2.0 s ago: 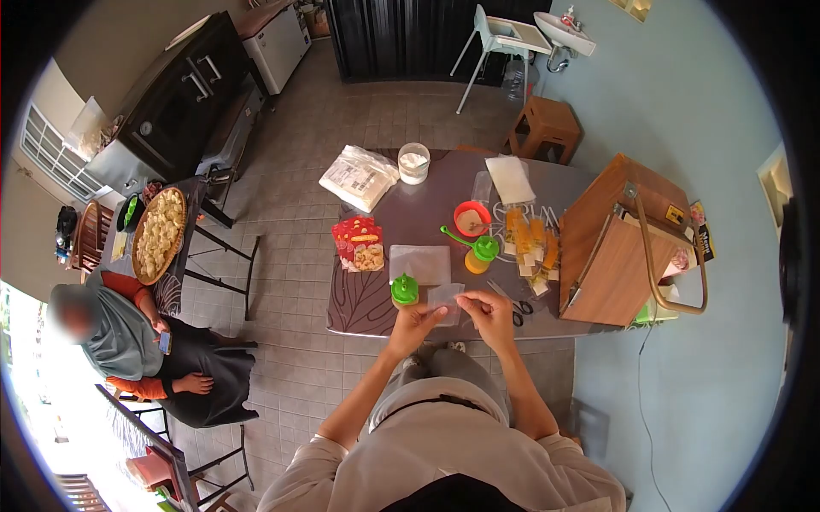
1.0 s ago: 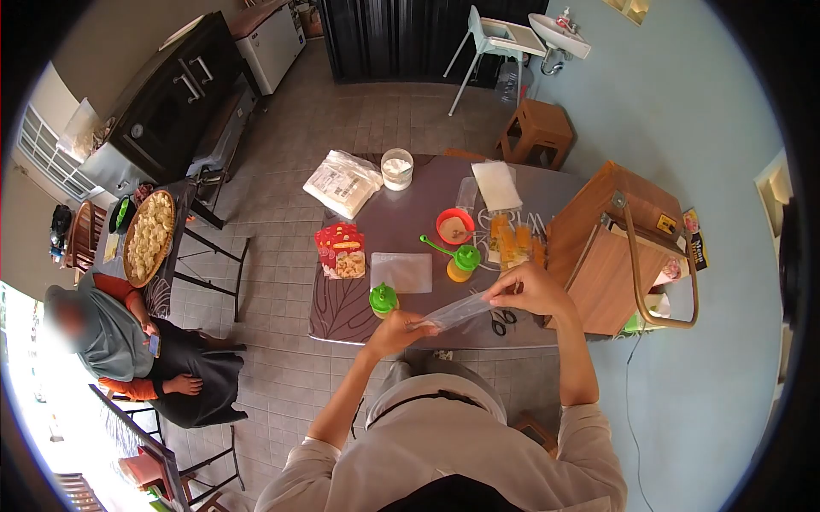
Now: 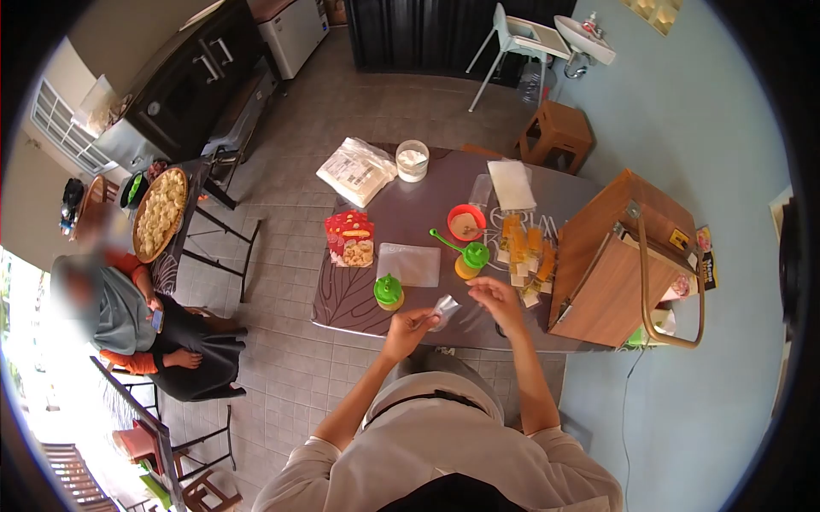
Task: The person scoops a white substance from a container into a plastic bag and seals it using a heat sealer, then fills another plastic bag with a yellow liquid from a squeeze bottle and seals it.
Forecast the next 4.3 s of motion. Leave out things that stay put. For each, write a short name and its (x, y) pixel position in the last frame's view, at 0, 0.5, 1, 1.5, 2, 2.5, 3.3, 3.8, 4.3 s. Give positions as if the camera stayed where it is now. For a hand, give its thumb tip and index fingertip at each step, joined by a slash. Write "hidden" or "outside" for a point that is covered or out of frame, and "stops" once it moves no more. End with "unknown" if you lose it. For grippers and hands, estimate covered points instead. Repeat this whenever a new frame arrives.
small clear plastic bag: (443, 311) (389, 311) (441, 278) (470, 277) (478, 276) (484, 271) (482, 265) (434, 227) (425, 229)
green-capped squeeze bottle of yellow liquid: (389, 293) (393, 290) (494, 249) (516, 243) (535, 212) (546, 202) (549, 204) (480, 276) (420, 293)
left hand: (434, 319)/(439, 313) (385, 318)/(388, 310) (434, 287)/(438, 278) (459, 283)/(464, 275) (473, 268)/(484, 267) (481, 260)/(492, 259) (479, 258)/(490, 253) (429, 227)/(439, 222) (421, 228)/(429, 222)
right hand: (468, 301)/(464, 288) (383, 302)/(391, 279) (487, 252)/(504, 220) (522, 246)/(522, 218) (536, 216)/(523, 199) (546, 204)/(534, 190) (546, 209)/(540, 183) (463, 294)/(480, 262) (405, 309)/(425, 278)

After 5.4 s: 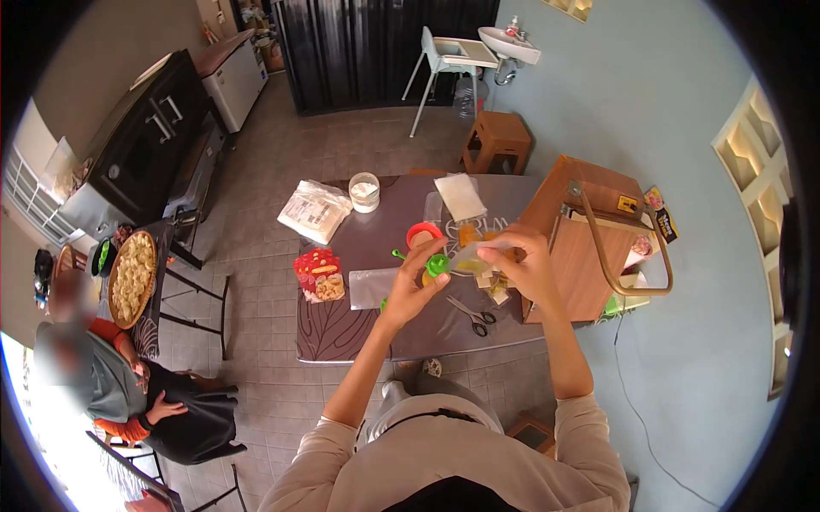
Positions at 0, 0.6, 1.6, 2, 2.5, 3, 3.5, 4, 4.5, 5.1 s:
small clear plastic bag: (475, 259) (535, 292) (582, 248) (583, 235) (588, 233) (587, 233) stops
gold U-shaped heat sealer handle: (642, 292) (642, 292) (664, 238) (634, 292) (622, 301) stops
left hand: (450, 277)/(446, 244) (515, 305)/(520, 299) (579, 252)/(578, 253) (579, 242)/(579, 241) (586, 238)/(586, 238) (576, 242)/(574, 242) (580, 237)/(578, 241) (571, 239)/(564, 243) stops
right hand: (482, 254)/(487, 248) (554, 291)/(558, 277) (677, 242)/(680, 232) (649, 288)/(649, 279) (645, 294)/(643, 283) (601, 205)/(603, 202) (603, 201)/(608, 202) (608, 195)/(610, 194) stops

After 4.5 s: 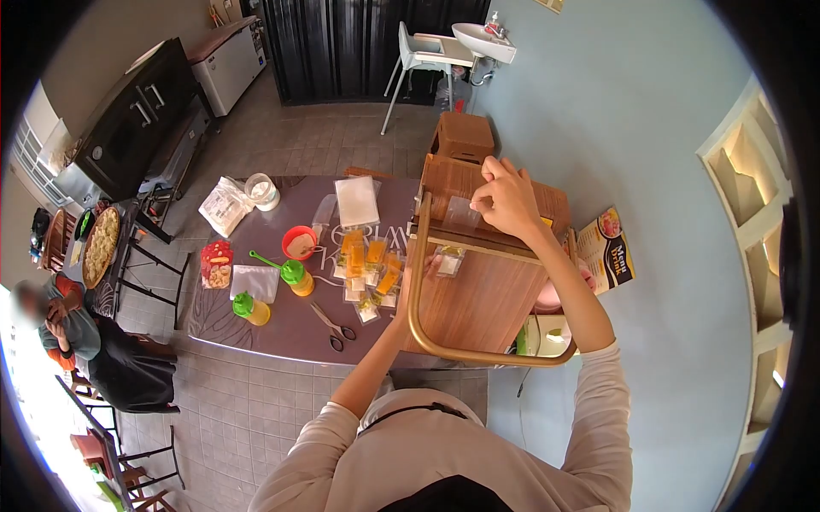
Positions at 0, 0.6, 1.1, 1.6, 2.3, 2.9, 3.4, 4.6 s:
gold U-shaped heat sealer handle: (492, 358) (492, 358) (486, 363) (480, 373) (485, 371) (485, 371) (485, 366) (521, 297)
right hand: (477, 206)/(480, 205) (477, 206)/(479, 203) (465, 381)/(477, 359) (476, 370)/(481, 365) (478, 369)/(486, 364) (477, 369)/(490, 365) (477, 369)/(486, 366) (520, 309)/(544, 298)

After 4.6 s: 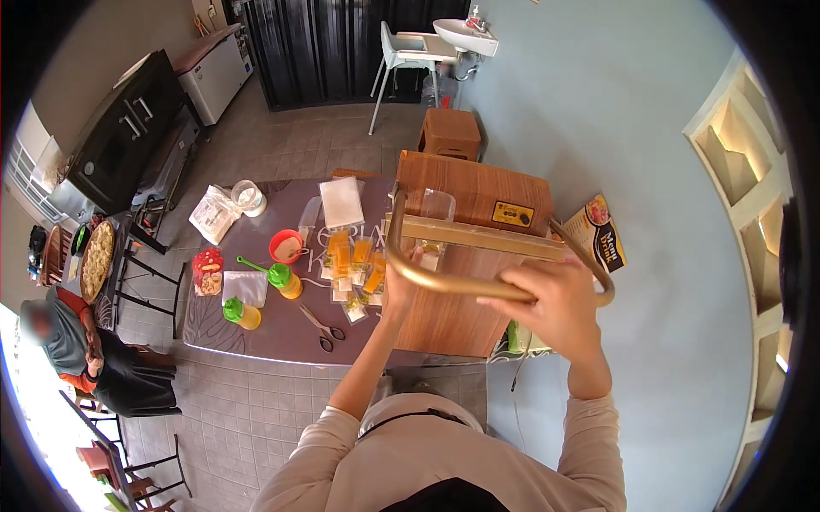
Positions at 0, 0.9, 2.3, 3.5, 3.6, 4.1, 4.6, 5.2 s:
gold U-shaped heat sealer handle: (500, 289) (498, 295) (475, 352) stops
right hand: (489, 301)/(514, 289) (492, 300)/(507, 291) (457, 356)/(471, 346) (464, 353)/(466, 354) (463, 351)/(466, 352) (462, 341)/(474, 353) stops

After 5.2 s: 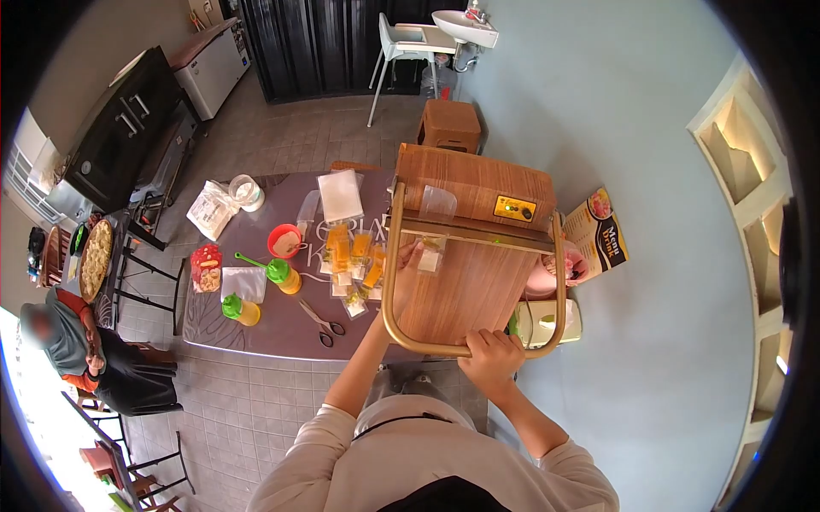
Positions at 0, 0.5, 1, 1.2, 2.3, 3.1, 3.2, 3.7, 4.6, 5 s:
small clear plastic bag: (433, 241) (435, 241) (368, 261) (323, 295) (287, 325) (270, 318) (278, 315) (260, 303) (249, 312) (243, 317)
gold U-shaped heat sealer handle: (474, 351) (498, 310) (489, 329) (477, 348) (447, 353) stops
left hand: (421, 245)/(423, 243) (421, 250)/(419, 250) (363, 289)/(366, 282) (315, 317)/(321, 310) (227, 338)/(251, 340) (251, 324)/(256, 329) (255, 325)/(258, 330) (250, 326)/(246, 297) (245, 303)/(253, 303) (253, 317)/(255, 316)
right hand: (465, 338)/(476, 349) (506, 298)/(512, 306) (481, 318)/(499, 326) (463, 346)/(477, 347) (293, 323)/(291, 320) (263, 322)/(273, 311) (265, 320)/(273, 308) (260, 309)/(266, 303) (256, 321)/(262, 317) (240, 308)/(241, 293)

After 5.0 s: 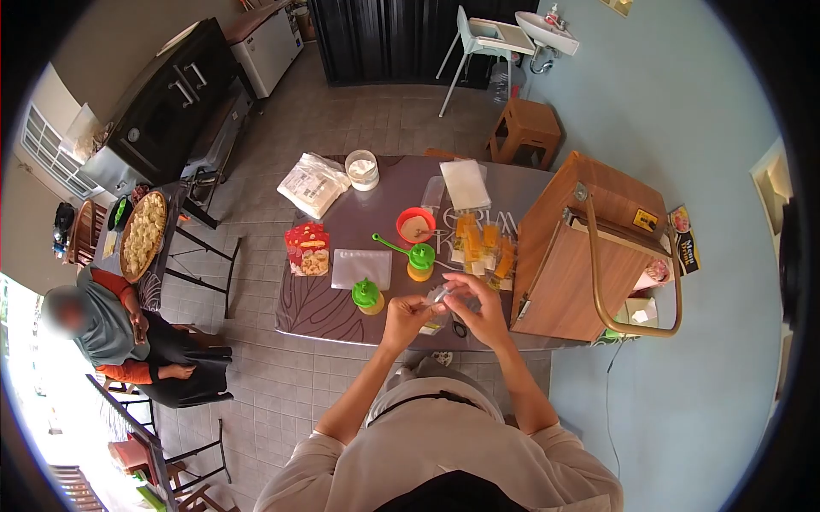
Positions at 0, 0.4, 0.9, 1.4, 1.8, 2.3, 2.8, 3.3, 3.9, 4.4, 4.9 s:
small clear plastic bag: (436, 307) (438, 303) (441, 287) (450, 284) (452, 280) (438, 287) (439, 294) (433, 288) (436, 280) (416, 292) (397, 291)
left hand: (441, 306)/(439, 305) (443, 317)/(441, 310) (430, 305)/(425, 302) (438, 295)/(439, 290) (448, 282)/(449, 280) (443, 278)/(447, 270) (443, 285)/(444, 285) (440, 292)/(442, 288) (434, 291)/(435, 283) (413, 293)/(414, 288) (397, 297)/(396, 293)
right hand: (448, 298)/(447, 280) (454, 294)/(459, 289) (466, 270)/(469, 267) (463, 270)/(467, 266) (467, 266)/(470, 260) (454, 279)/(456, 274) (453, 282)/(453, 279) (446, 283)/(446, 279) (448, 277)/(449, 272) (449, 270)/(456, 248) (413, 275)/(425, 253)

